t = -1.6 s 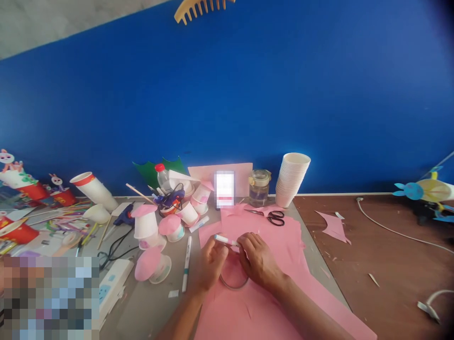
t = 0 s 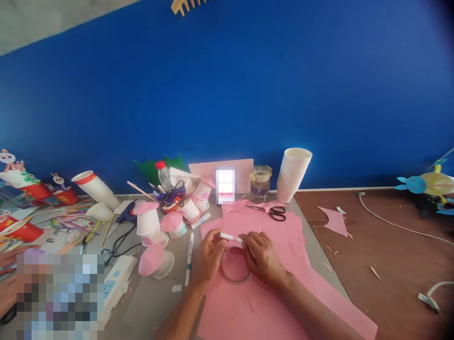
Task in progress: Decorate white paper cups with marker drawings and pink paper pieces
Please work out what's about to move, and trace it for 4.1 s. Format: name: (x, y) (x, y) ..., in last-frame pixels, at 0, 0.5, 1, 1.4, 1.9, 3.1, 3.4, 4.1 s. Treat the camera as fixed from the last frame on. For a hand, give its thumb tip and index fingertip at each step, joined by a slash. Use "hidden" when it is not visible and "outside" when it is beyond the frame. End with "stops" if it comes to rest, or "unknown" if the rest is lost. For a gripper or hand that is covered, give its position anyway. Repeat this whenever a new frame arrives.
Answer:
small white marker cap: (226, 235) (229, 232) (227, 234) (227, 234) (227, 235) (229, 242) (230, 244) (232, 246)
left hand: (225, 238)/(226, 234) (217, 233)/(217, 232) (226, 239)/(222, 229) (208, 230)/(213, 231) (210, 230)/(214, 240) (224, 238)/(230, 241) (226, 239)/(229, 246) (227, 241)/(230, 248)
right hand: (246, 244)/(239, 240) (249, 241)/(241, 237) (247, 243)/(240, 239) (246, 243)/(239, 241) (246, 243)/(240, 240) (244, 246)/(240, 246) (245, 248)/(240, 250) (245, 248)/(243, 254)

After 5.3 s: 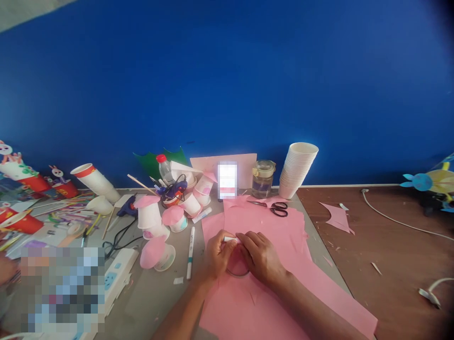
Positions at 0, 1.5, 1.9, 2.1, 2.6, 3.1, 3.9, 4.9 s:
white marker with pink tip: (233, 240) (238, 241) (234, 237) (230, 236) (228, 235) (236, 267) hidden (272, 222)
small white marker cap: (228, 239) hidden (231, 236) (226, 235) (222, 233) (213, 228) (196, 221) (209, 230)
left hand: (235, 240)/(236, 243) (233, 233)/(227, 249) (233, 239)/(235, 232) (231, 235)/(235, 238) (227, 229)/(230, 238) (226, 232)/(234, 242) (197, 214)/(200, 220) (209, 222)/(213, 226)
right hand: (241, 242)/(235, 238) (242, 239)/(244, 244) (240, 239)/(238, 241) (239, 239)/(235, 246) (238, 239)/(233, 240) (230, 243)/(225, 257) unknown

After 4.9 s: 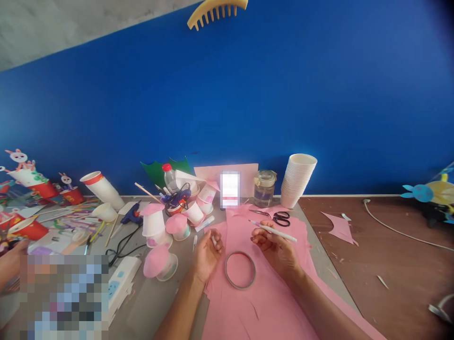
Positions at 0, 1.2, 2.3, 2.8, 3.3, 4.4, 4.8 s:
white marker with pink tip: (275, 231) (266, 236) (241, 263) (243, 265) stops
left hand: (213, 230)/(216, 234) (237, 253)/(238, 253) (230, 251)/(235, 245) (228, 250)/(235, 252) (229, 251)/(235, 253) (237, 269)/(235, 254) (233, 265)/(235, 247)
right hand: (268, 232)/(264, 226) (259, 231)/(252, 227) (237, 293)/(229, 246) (248, 292)/(229, 249) (249, 292)/(229, 252) (247, 293)/(228, 255) (247, 294)/(228, 255)

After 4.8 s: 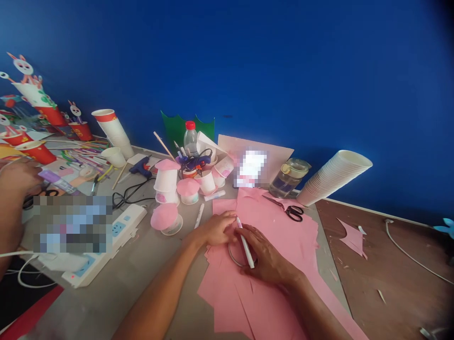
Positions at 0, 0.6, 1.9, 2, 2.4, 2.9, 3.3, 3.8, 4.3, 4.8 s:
white marker with pink tip: (246, 245) (245, 245) (244, 245) (244, 245) (254, 239) (247, 244) stops
left hand: (236, 239)/(241, 224) (229, 224)/(239, 218) (234, 229)/(239, 227) (234, 230)/(240, 226) (235, 234)/(242, 221) (234, 228)/(240, 220) (228, 216)/(233, 218) (241, 230)/(237, 233) (242, 257)/(243, 240) (236, 263)/(247, 239)
right hand: (244, 267)/(235, 230) (246, 267)/(236, 230) (243, 267)/(234, 229) (241, 268)/(235, 229) (246, 262)/(242, 221) (243, 267)/(237, 228) (245, 264)/(236, 230) (243, 263)/(237, 228) (240, 268)/(239, 224) (246, 265)/(239, 223)

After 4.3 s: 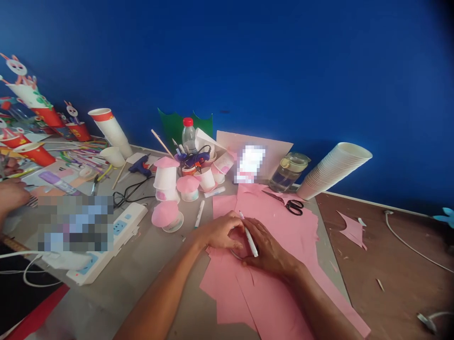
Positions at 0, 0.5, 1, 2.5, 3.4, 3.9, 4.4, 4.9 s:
white marker with pink tip: (249, 236) (250, 237) (258, 229) (269, 217) (265, 216) (276, 220) (284, 253) (263, 298)
left hand: (243, 252)/(245, 236) (238, 257)/(248, 234) (237, 258)/(252, 230) (236, 256)/(249, 232) stops
right hand: (241, 262)/(240, 220) (247, 260)/(240, 218) (252, 244)/(248, 213) (264, 214)/(260, 217) (260, 217)/(257, 223) (269, 224)/(269, 232) (273, 248)/(272, 253) (257, 285)/(253, 295)

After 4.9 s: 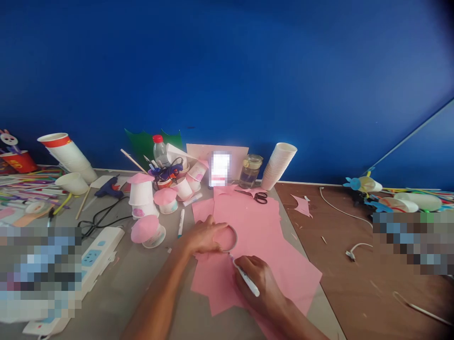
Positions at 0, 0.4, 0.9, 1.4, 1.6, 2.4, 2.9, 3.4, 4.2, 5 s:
white marker with pink tip: (245, 278) (266, 265) (242, 232) (239, 235) (240, 235) (250, 228) (263, 219) (264, 219) (275, 213) (276, 213)
thin tape roll: (224, 238) (224, 238) (226, 237) (225, 237) (225, 237) (233, 230) (245, 219) (245, 219) (255, 212) (255, 212)
left hand: (222, 252)/(228, 225) (221, 252)/(227, 226) (223, 252)/(229, 228) (221, 253)/(229, 225) (221, 252)/(229, 225) (212, 216)/(214, 211) (209, 217)/(217, 213) (211, 224)/(223, 223) (221, 235)/(225, 223) (226, 236)/(233, 229)
right hand: (239, 269)/(238, 278) (251, 257)/(243, 246) (234, 240)/(231, 220) (234, 247)/(229, 221) (234, 248)/(229, 221) (238, 239)/(243, 215) (248, 223)/(261, 206) (248, 222)/(261, 204) (258, 214)/(273, 198) (259, 214)/(274, 198)

